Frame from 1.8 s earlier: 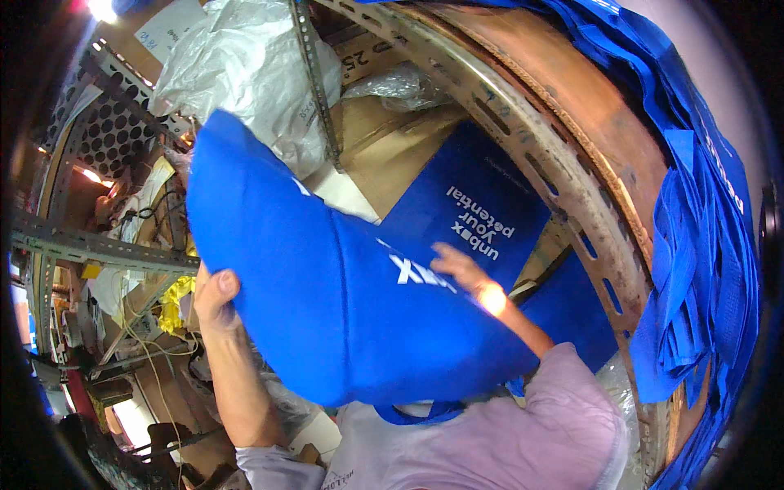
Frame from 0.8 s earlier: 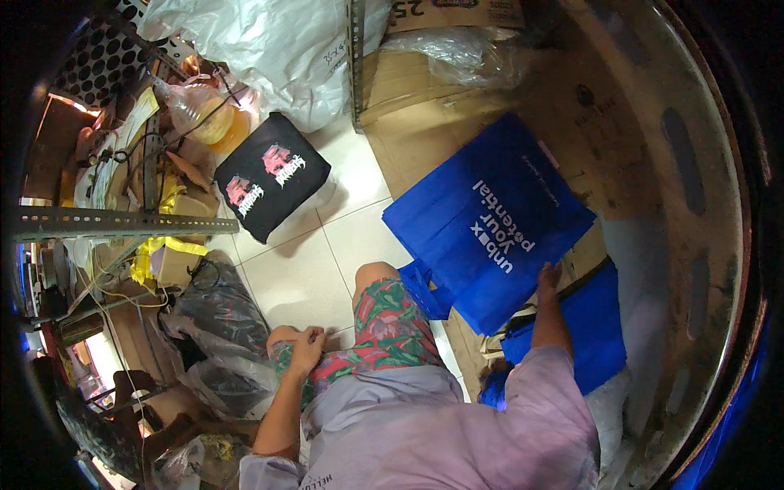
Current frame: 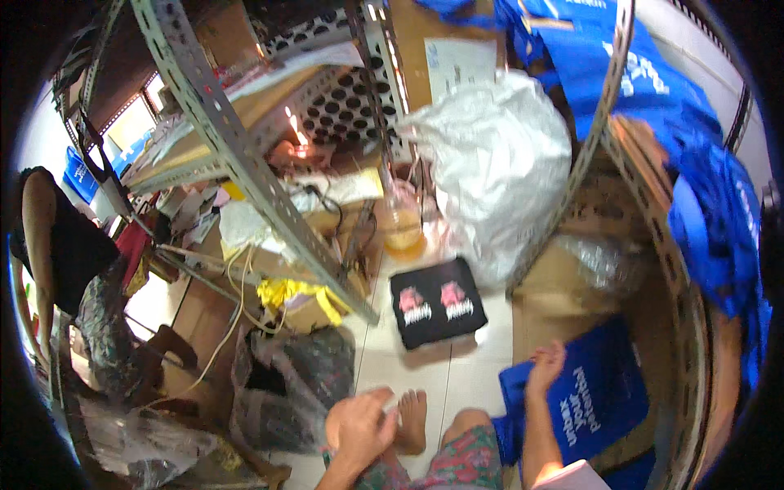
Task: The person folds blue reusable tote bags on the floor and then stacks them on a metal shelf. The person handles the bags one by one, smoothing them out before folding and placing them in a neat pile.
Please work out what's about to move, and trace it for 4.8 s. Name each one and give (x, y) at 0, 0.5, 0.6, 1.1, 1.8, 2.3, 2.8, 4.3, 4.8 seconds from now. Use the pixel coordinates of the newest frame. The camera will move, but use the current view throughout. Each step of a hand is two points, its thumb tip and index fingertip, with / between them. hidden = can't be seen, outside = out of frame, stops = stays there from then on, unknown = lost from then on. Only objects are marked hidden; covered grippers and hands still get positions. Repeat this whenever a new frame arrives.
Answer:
left hand: (396, 411)/(393, 398) (392, 337)/(394, 328) (379, 318)/(384, 310) outside unknown
right hand: (546, 351)/(553, 341) outside unknown

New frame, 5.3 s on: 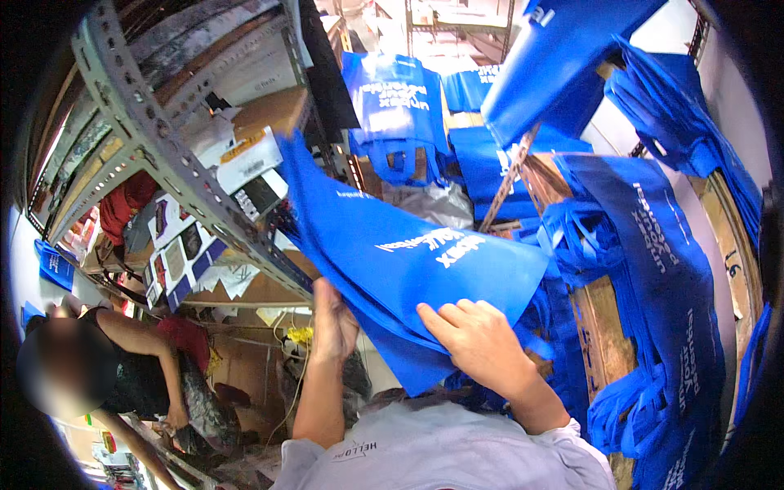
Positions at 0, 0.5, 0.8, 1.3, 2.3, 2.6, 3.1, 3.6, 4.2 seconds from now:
blue printed tote bags: (416, 263) (440, 345) (436, 345) (408, 360) (441, 364) (472, 352) (506, 358) stops
left hand: (322, 280)/(360, 267) (382, 340)/(383, 337) (383, 342)/(385, 338) (381, 361)/(383, 355) (424, 365)/(429, 352) (451, 356)/(459, 346) (483, 335)/(485, 332) (488, 329)/(490, 320) (483, 328)/(483, 322)
right hand: (443, 339)/(428, 311) (420, 398)/(401, 379) (416, 422)/(403, 390) (459, 357)/(468, 344) (466, 379)/(455, 378) (493, 375)/(485, 372) (533, 391)/(543, 387) (525, 392)/(538, 392) (534, 382)/(539, 385)

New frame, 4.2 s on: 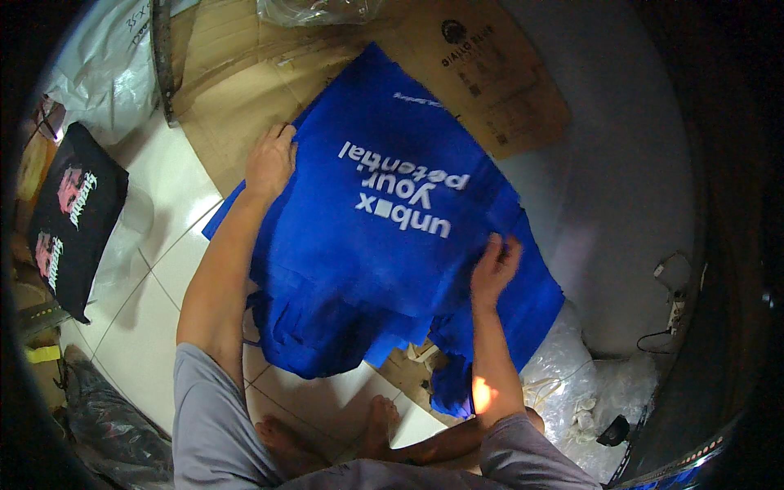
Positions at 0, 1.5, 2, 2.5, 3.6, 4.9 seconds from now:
left hand: (294, 145)/(289, 129) (300, 162)/(294, 145) (294, 163)/(291, 143) (290, 169)/(286, 150) (292, 158)/(287, 136) (278, 160)/(281, 134)
right hand: (490, 237)/(500, 239) (473, 262)/(482, 250) (452, 265)/(457, 257) (483, 244)/(509, 219) (459, 253)/(461, 246) (447, 255)/(457, 249)

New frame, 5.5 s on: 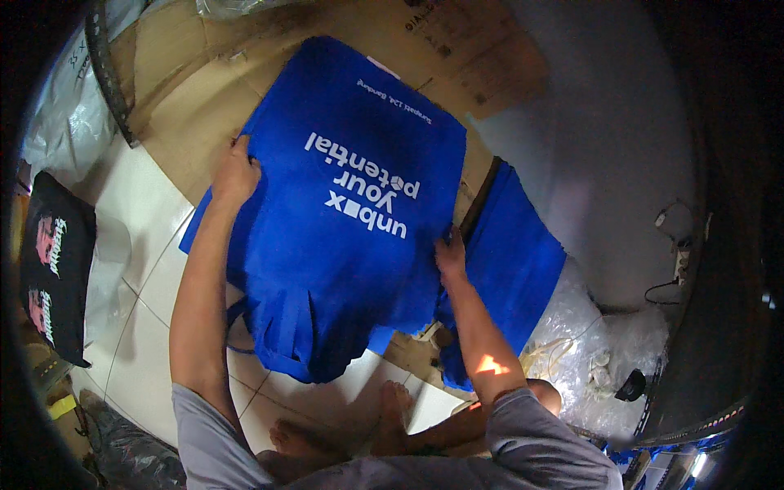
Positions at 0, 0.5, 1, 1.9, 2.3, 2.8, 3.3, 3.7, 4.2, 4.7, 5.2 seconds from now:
blue printed tote bags: (349, 202) (357, 197) (348, 203) (354, 203) (390, 218) (496, 283) (489, 304) (561, 315) (510, 287) (502, 277) (497, 281)
left hand: (252, 157)/(244, 132) (275, 150)/(256, 121) (256, 184)/(232, 160) (288, 209)/(282, 166) (408, 263)/(408, 224) (253, 163)/(273, 167) (312, 271)/(319, 255) (562, 263)/(549, 230) (498, 270)/(486, 240) (491, 260)/(485, 227) (451, 331)/(438, 283)
right hand: (437, 238)/(450, 226) (422, 247)/(427, 243) (429, 230)/(445, 225) (381, 183)/(391, 177) (387, 196)/(402, 184) (553, 230)/(525, 192) (599, 292)/(590, 264) (637, 335)/(630, 323) (541, 327)/(537, 324) (534, 317)/(542, 304) (524, 341)/(528, 332)

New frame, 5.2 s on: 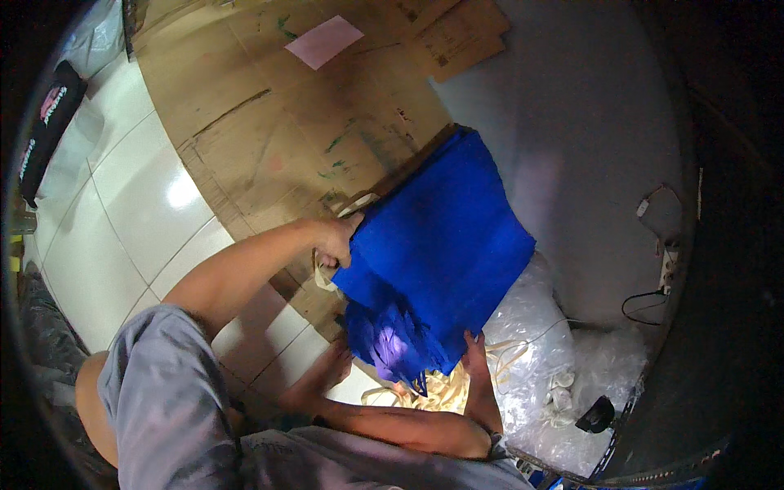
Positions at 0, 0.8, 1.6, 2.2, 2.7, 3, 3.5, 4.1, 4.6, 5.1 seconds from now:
blue printed tote bags: (435, 245) (432, 246) (447, 243) (435, 239) (442, 242) (440, 243) (443, 240) (449, 233) (437, 233) (437, 233)
left hand: (354, 273)/(357, 223) (351, 252)/(347, 218) (399, 229)/(408, 199) (393, 210)/(384, 210) (394, 198)/(393, 201) (402, 198)/(395, 197) (351, 271)/(390, 230) (358, 274)/(394, 237) (328, 246)/(351, 217) (150, 183)/(151, 161)
right hand: (466, 331)/(476, 325) (440, 328)/(456, 300) (450, 314)/(461, 294) (445, 325)/(458, 305) (453, 327)/(468, 309) (435, 330)/(453, 314) (414, 344)/(436, 320) (433, 324)/(449, 304) (456, 281)/(471, 258) (104, 93)/(122, 66)

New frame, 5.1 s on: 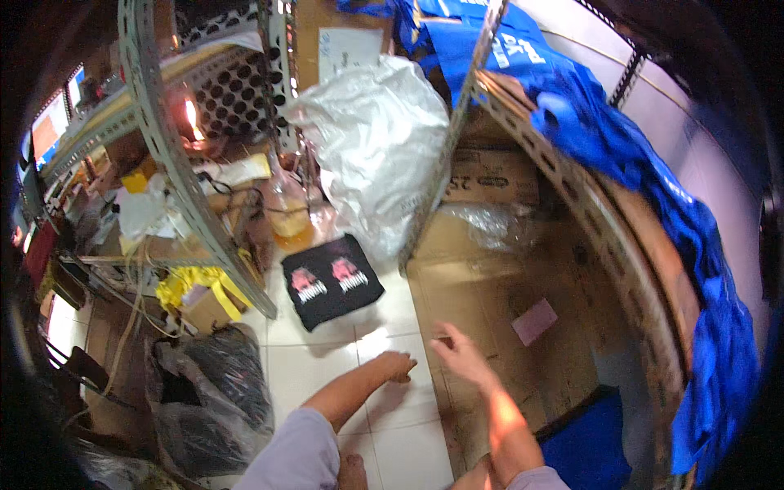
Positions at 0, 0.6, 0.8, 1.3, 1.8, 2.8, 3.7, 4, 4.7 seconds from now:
pile of blue printed tote bags: hidden outside outside outside outside outside (348, 30) (347, 31) (352, 25)
left hand: (407, 380)/(409, 365) (373, 432)/(365, 440) (339, 435)/(348, 437) (262, 130)/(273, 156) (224, 173)/(225, 202) (212, 168)/(216, 191) (253, 158)/(242, 188) (260, 165)/(250, 197) (273, 171)/(262, 197)
right hand: (431, 343)/(437, 324) (391, 405)/(402, 398) (396, 396)/(404, 382) (426, 222)/(427, 233) (429, 14)/(432, 26) (415, 16)/(414, 23) (404, 48)/(407, 60) (400, 48)/(398, 59) (401, 45)/(395, 53)

